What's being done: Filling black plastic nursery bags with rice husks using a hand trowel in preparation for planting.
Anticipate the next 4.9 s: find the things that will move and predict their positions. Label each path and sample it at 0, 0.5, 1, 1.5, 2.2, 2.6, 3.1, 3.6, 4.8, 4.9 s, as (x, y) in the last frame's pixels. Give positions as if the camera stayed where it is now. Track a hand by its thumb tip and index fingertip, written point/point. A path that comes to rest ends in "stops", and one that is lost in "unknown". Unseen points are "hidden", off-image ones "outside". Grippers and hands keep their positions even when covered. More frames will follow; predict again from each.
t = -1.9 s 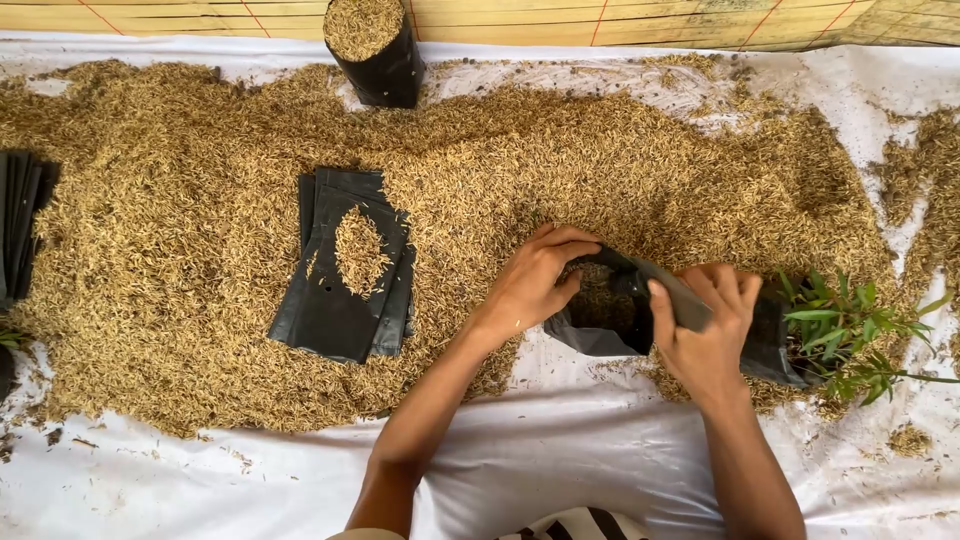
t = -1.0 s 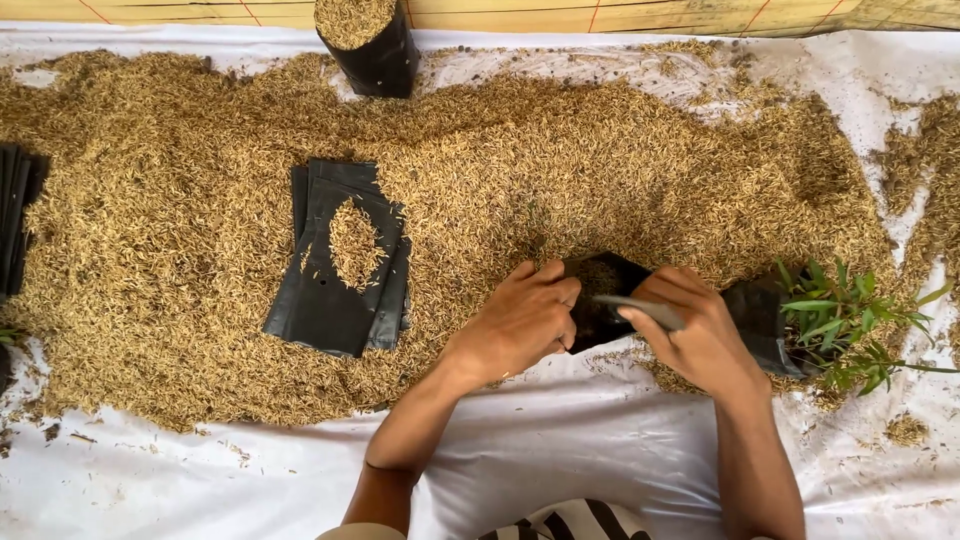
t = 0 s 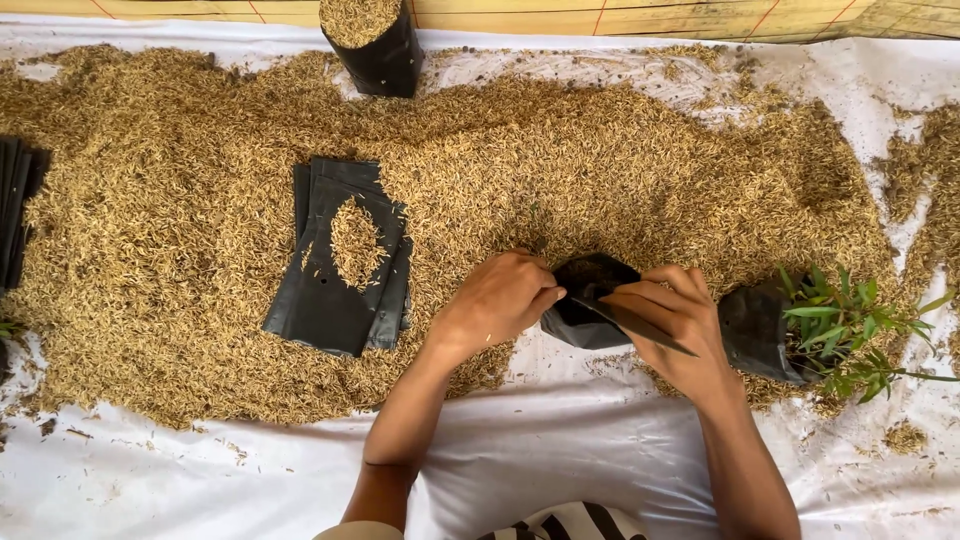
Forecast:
dark hand trowel: (630, 321) (658, 306) (673, 296) (676, 300) (638, 301) (652, 314) (664, 310) (697, 231) (700, 129) (702, 139)
open black plastic nursery bag: (591, 300) (595, 302) (600, 303) (599, 303) (594, 305) (597, 304) (600, 305) (611, 303) stops
left hand: (554, 297)/(552, 296) (562, 278)/(574, 270) (569, 276)/(576, 252) (568, 281)/(574, 256) (572, 278)/(574, 265) (571, 293)/(575, 262) (571, 309)/(578, 259) (575, 308)/(581, 259) stops
right hand: (606, 308)/(605, 309) (628, 290)/(627, 289) (647, 286)/(648, 289) (639, 286)/(639, 288) (606, 286)/(607, 287) (617, 306)/(616, 304) (632, 316)/(632, 313) (700, 281)/(695, 254) (738, 150)/(730, 141) (746, 163)/(731, 140)

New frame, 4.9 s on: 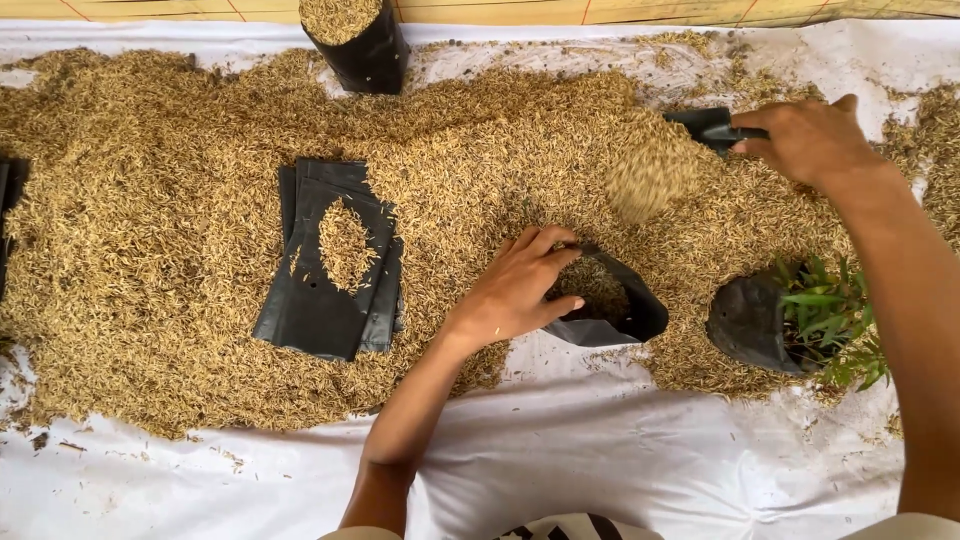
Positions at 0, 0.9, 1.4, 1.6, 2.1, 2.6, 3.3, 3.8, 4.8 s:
dark hand trowel: (699, 126) (720, 137) (682, 209) (663, 249) (648, 268) (765, 141) (697, 149) (665, 158) (687, 238)
open black plastic nursery bag: (607, 297) (605, 299) (606, 300) (605, 312) (595, 317) (600, 308) (610, 304) (618, 300) (612, 307)
left hand: (577, 301)/(574, 254) (552, 276)/(561, 273) (554, 278)/(565, 267) (552, 276)/(564, 249) (548, 278)/(565, 247) (555, 299)/(588, 294) (603, 295)/(593, 297) (619, 302)/(577, 325) (562, 330)/(569, 320)
right hand: (744, 149)/(728, 126) (752, 142)/(759, 135) (722, 212)/(712, 200) (698, 255)/(693, 239) (669, 243)/(696, 225) (812, 128)/(831, 128) (730, 140)/(733, 137) (680, 153)/(681, 150) (716, 239)/(721, 223)

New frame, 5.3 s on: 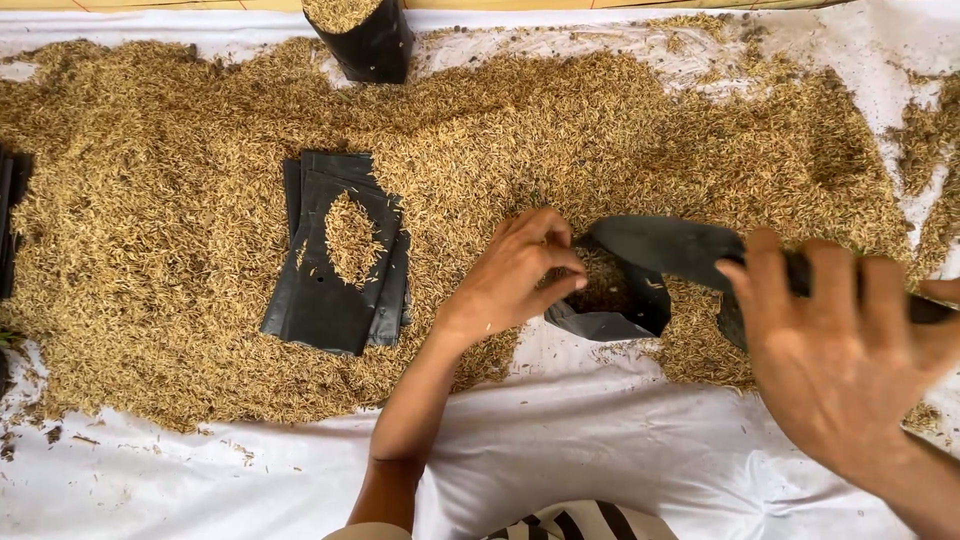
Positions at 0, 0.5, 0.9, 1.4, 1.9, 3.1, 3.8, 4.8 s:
dark hand trowel: (705, 255) (794, 209) (743, 301) (676, 299) (667, 284) (662, 302) (653, 313) (690, 282)
left hand: (583, 285)/(578, 276) (554, 281)/(591, 234) (563, 259)/(585, 240) (567, 253)/(586, 236) (565, 247)/(586, 241) (568, 242)/(571, 240) (537, 326)/(554, 323) (561, 330)/(566, 304)
right hand: (734, 232)/(798, 226) (749, 229)/(764, 200) (697, 271)/(712, 270) (651, 285)/(656, 304) (648, 269)/(653, 279) (633, 287)/(634, 294) (630, 307)/(629, 311) (669, 282)/(675, 287)

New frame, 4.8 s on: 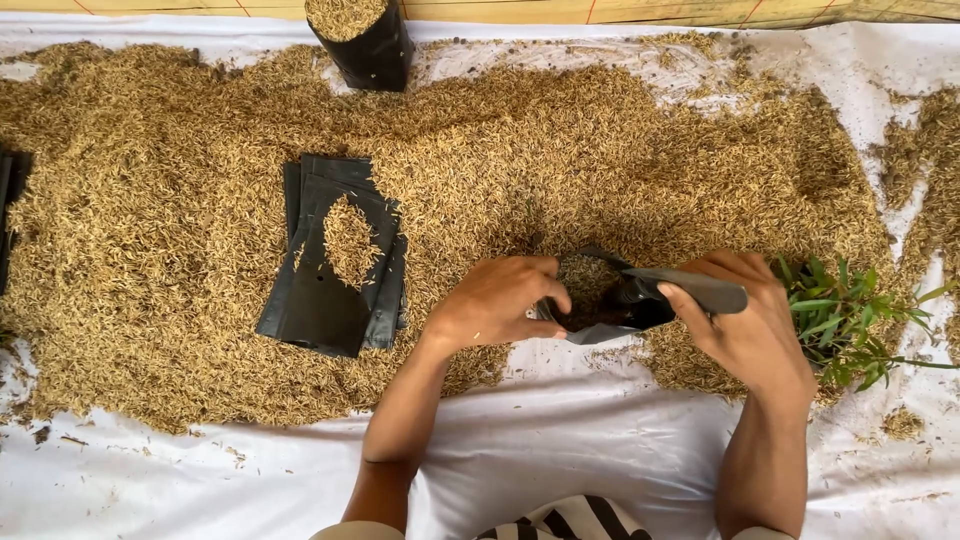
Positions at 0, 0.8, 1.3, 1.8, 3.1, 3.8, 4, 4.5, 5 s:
dark hand trowel: (682, 288) (682, 288) (665, 317) (660, 290) (672, 283) (659, 303) (650, 310) (638, 302) (640, 297)
left hand: (556, 334)/(562, 308) (567, 273)/(574, 255) (563, 270)/(569, 255) (568, 270)/(569, 252) (562, 266)/(570, 252) (547, 299)/(575, 250) (559, 329)/(580, 250) (560, 344)/(580, 251) (562, 336)/(579, 250)
right hand: (662, 287)/(668, 292) (650, 272)/(644, 274) (639, 308)/(637, 311) (637, 295)/(645, 291) (656, 274)/(657, 279) (636, 301)/(641, 312) (629, 310)/(633, 307) (611, 296)/(614, 298) (602, 298)/(609, 292)

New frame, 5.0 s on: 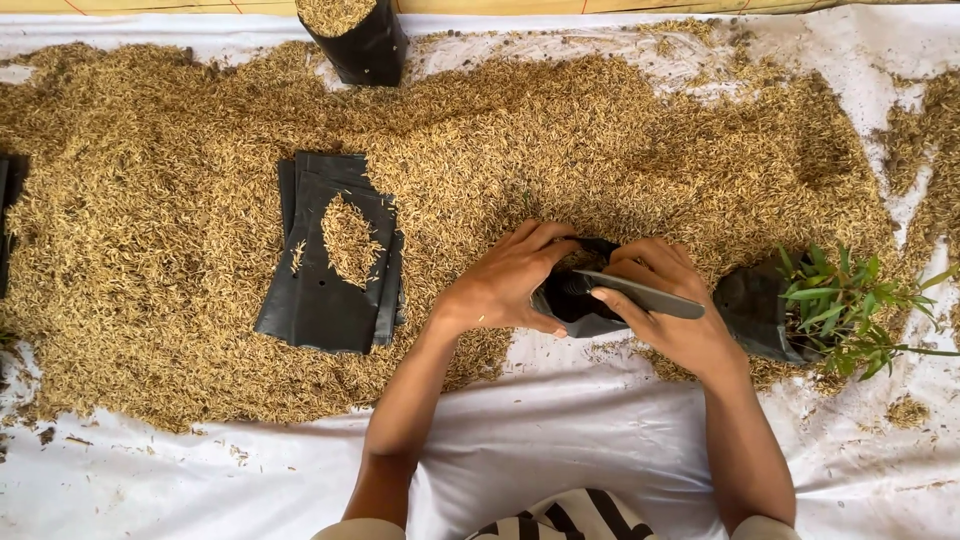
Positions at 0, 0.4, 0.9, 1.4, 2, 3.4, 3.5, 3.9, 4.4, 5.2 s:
dark hand trowel: (638, 293) (741, 256) (651, 267) (655, 293) (636, 292) (657, 279) (671, 282) (655, 295) (664, 288) (601, 290)
open black plastic nursery bag: (583, 289) (601, 293) (596, 295) (595, 296) (592, 291) (599, 285) (604, 290) (601, 290) (598, 289) (591, 289)
left hand: (560, 333)/(576, 246) (563, 335)/(578, 247) (581, 308)/(576, 248) (565, 259)/(575, 248) (565, 264)/(575, 244) (575, 349)/(583, 351) (577, 344)/(581, 338) (544, 322)/(555, 321) (535, 309)/(546, 314) (564, 335)/(554, 277)
right hand: (600, 294)/(607, 288) (683, 252)/(659, 248) (630, 260)/(633, 253) (621, 273)/(622, 272) (605, 283)/(601, 284) (643, 276)/(635, 268) (648, 275)/(642, 267) (624, 293)/(624, 285) (634, 286)/(630, 273) (590, 320)/(592, 288)

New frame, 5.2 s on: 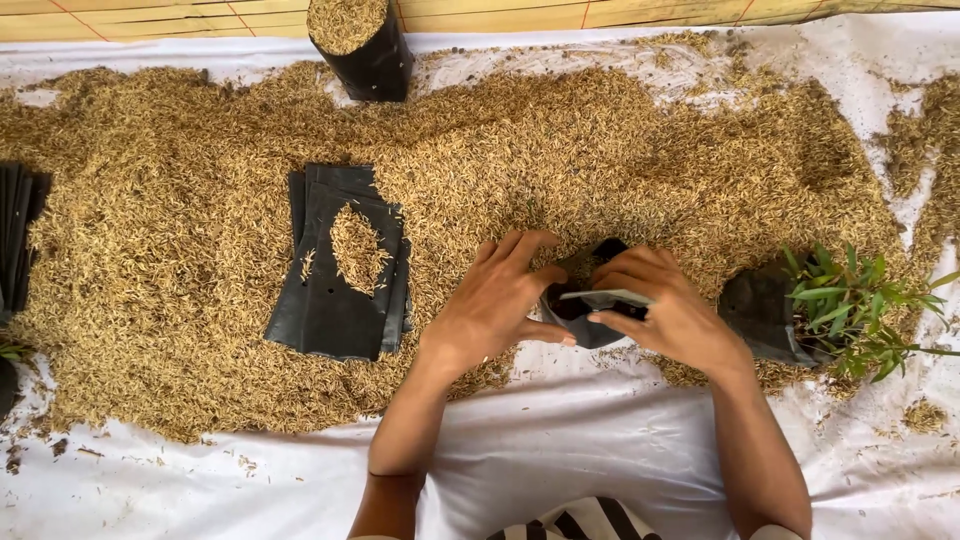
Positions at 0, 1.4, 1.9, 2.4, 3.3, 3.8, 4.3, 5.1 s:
dark hand trowel: (603, 299) (641, 99) (713, 80) (594, 85) (630, 35) (523, 56) (546, 47) (440, 80)
right hand: (592, 328)/(593, 297) (653, 111)/(648, 104) (758, 76)/(765, 66) (611, 89)/(618, 113) (694, 50)/(678, 29) (591, 74)/(558, 45) (582, 53)/(578, 36) (489, 76)/(471, 75)

